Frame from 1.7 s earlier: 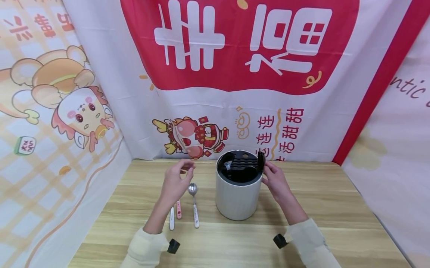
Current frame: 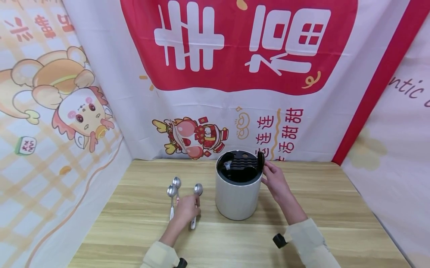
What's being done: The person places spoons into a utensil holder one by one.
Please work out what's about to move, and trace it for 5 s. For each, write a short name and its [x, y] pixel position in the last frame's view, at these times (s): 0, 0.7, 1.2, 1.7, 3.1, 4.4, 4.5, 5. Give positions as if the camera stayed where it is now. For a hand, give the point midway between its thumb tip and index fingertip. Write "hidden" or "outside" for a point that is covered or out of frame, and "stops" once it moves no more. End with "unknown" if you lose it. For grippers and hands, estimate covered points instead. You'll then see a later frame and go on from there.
metal spoon with white patterned handle: [196, 205] [198, 199] [200, 191] [203, 182] [225, 159] hidden hidden hidden
left hand: [195, 208] [197, 201] [199, 190] [202, 178] [225, 157] [234, 162] stops

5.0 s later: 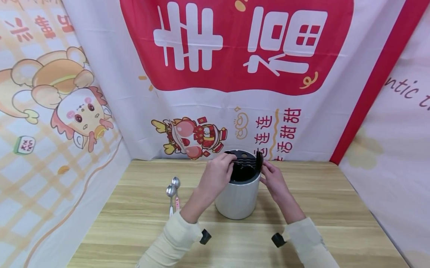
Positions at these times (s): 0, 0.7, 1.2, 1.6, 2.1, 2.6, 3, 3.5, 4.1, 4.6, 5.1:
metal spoon with pale blue-white handle: [171, 206] [171, 206] [171, 206] [171, 206] [171, 206] [170, 206] [169, 206] [170, 198] [175, 193] [181, 186] [191, 177]
left hand: [232, 161] [205, 163] [187, 170] [178, 180] [170, 200] [170, 208] [167, 208] [169, 199] [175, 190] [181, 184] [191, 175]

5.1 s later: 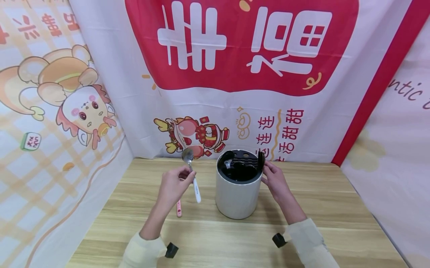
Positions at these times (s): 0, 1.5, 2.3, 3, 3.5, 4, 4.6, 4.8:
metal spoon with pale blue-white handle: [193, 175] [228, 155] hidden hidden hidden hidden hidden hidden
left hand: [192, 174] [227, 154] [231, 159] [222, 157] [199, 158] [183, 170] [174, 189] [175, 194]

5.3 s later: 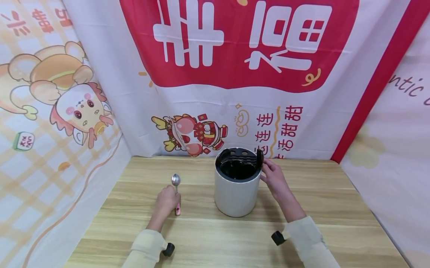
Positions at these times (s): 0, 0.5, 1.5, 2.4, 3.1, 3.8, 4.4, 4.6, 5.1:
metal spoon with pink handle: [177, 194] [176, 195] [181, 185] [189, 176] [200, 165] [221, 155] [231, 159] [232, 163] [231, 171]
left hand: [174, 195] [175, 197] [180, 183] [187, 172] [198, 162] [218, 153] [228, 157] stops

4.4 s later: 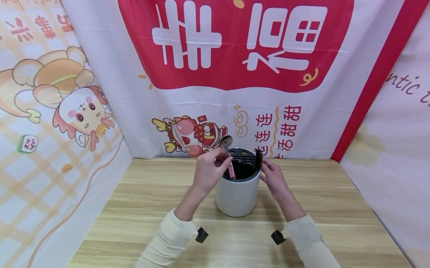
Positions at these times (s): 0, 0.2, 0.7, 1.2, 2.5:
metal spoon with pink handle: [228, 158] [229, 161] [228, 169] hidden hidden
left hand: [227, 157] [228, 160] [228, 159] [231, 165] unknown

